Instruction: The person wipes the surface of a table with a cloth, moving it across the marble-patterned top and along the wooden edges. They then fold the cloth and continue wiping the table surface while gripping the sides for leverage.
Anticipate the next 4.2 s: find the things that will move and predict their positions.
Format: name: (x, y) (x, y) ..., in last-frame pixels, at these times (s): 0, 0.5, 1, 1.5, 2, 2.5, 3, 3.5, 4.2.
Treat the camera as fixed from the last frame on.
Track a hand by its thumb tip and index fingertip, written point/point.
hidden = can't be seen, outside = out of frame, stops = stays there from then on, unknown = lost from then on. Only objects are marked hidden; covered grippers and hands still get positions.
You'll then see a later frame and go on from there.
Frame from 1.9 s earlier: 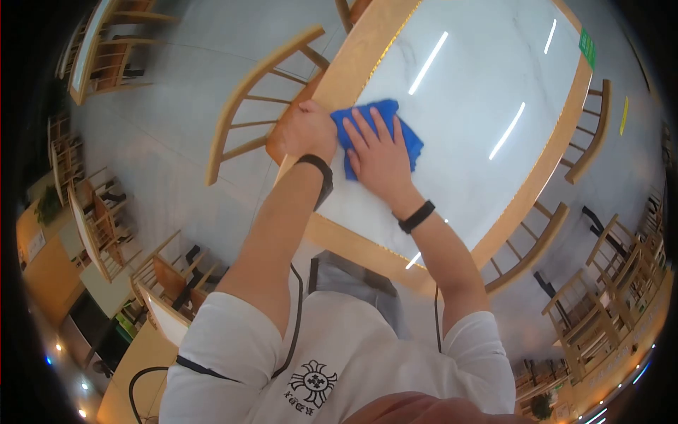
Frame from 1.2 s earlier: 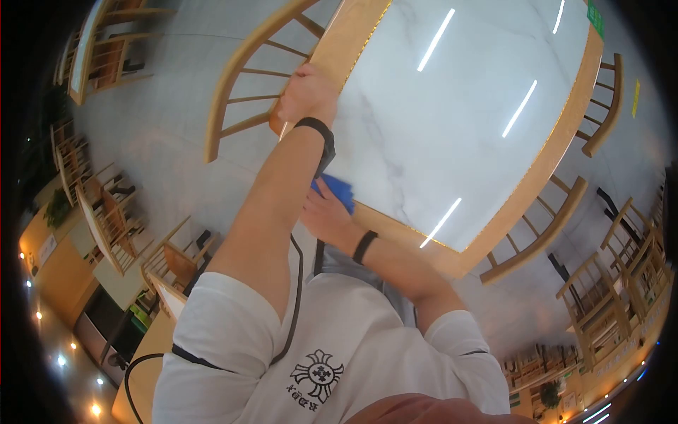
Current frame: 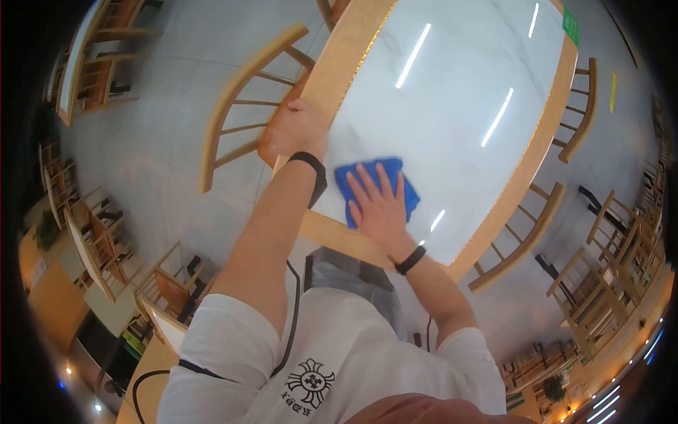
blue cloth: (376, 191) (457, 32) (433, 108) (380, 245) (437, 147) (492, 50) (458, 162) (417, 263) (516, 98)
right hand: (354, 202)/(350, 174) (439, 23)/(451, 5) (410, 108)/(422, 81) (363, 259)/(357, 237) (422, 161)/(413, 133) (476, 39)/(489, 24) (439, 162)/(454, 137) (399, 266)/(408, 247) (506, 89)/(519, 74)

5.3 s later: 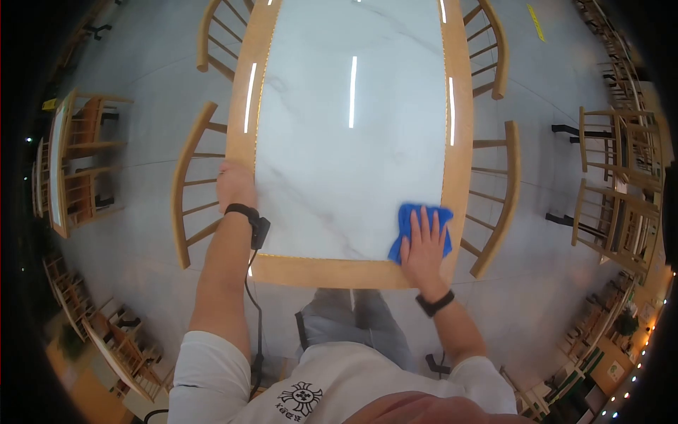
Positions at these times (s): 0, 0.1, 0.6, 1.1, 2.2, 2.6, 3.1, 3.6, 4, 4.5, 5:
blue cloth: (422, 233) (420, 258) (443, 178) (453, 84) (431, 268) (440, 206) (437, 83) (435, 73) (420, 189) (405, 270) (390, 124)
right hand: (405, 238)/(414, 212) (403, 264)/(412, 239) (428, 182)/(433, 155) (440, 80)/(450, 63) (417, 275)/(431, 254) (425, 213)/(433, 186) (423, 85)/(427, 63) (421, 70)/(431, 52) (404, 195)/(411, 167) (390, 280)/(390, 258) (379, 135)/(369, 109)

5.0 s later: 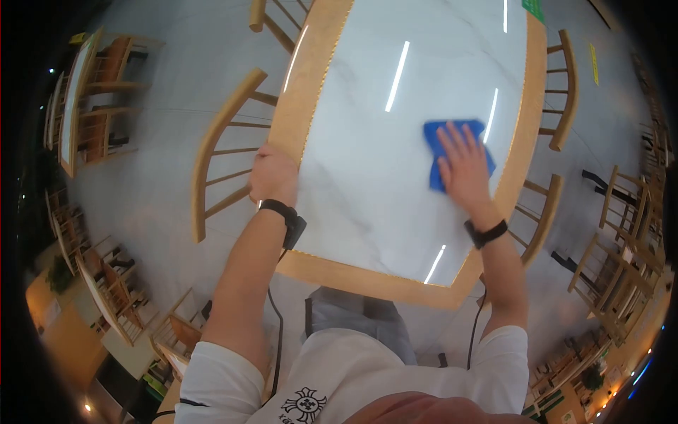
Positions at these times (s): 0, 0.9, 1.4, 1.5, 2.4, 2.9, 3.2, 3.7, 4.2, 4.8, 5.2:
blue cloth: (458, 153) (465, 111) (402, 244) (386, 265) (416, 103) (420, 54) (398, 134) (353, 264) (378, 116) (392, 33) (382, 86)
right hand: (443, 159)/(441, 129) (448, 109)/(461, 85) (382, 257)/(382, 229) (370, 280)/(364, 256) (405, 112)/(392, 85) (403, 53)/(405, 29) (377, 145)/(375, 113) (346, 287)/(325, 270) (366, 134)/(349, 107) (374, 35)/(378, 11) (359, 95)/(364, 64)

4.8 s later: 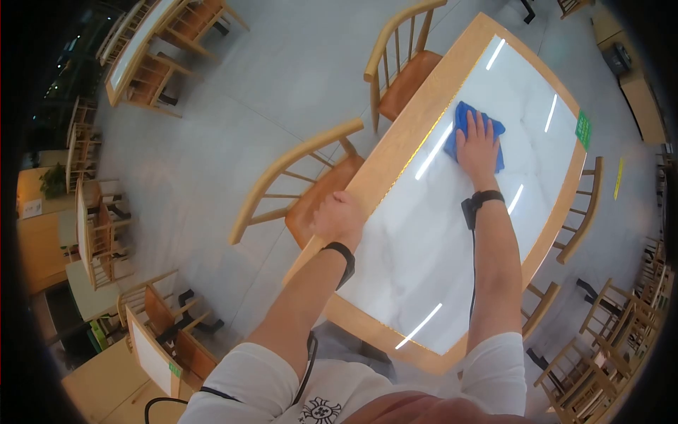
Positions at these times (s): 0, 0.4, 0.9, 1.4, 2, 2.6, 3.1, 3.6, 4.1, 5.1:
blue cloth: (475, 136) (454, 181) (382, 292) (420, 346) (373, 320) (358, 309) (443, 349) (528, 261) (466, 140) (539, 239)
right hand: (460, 132)/(471, 112) (435, 182)/(448, 157) (359, 297)/(366, 274) (401, 347)/(417, 332) (351, 326)/(361, 306) (341, 321)/(340, 300) (427, 350)/(442, 336) (520, 258)/(536, 246) (448, 134)/(462, 114) (533, 236)/(546, 224)

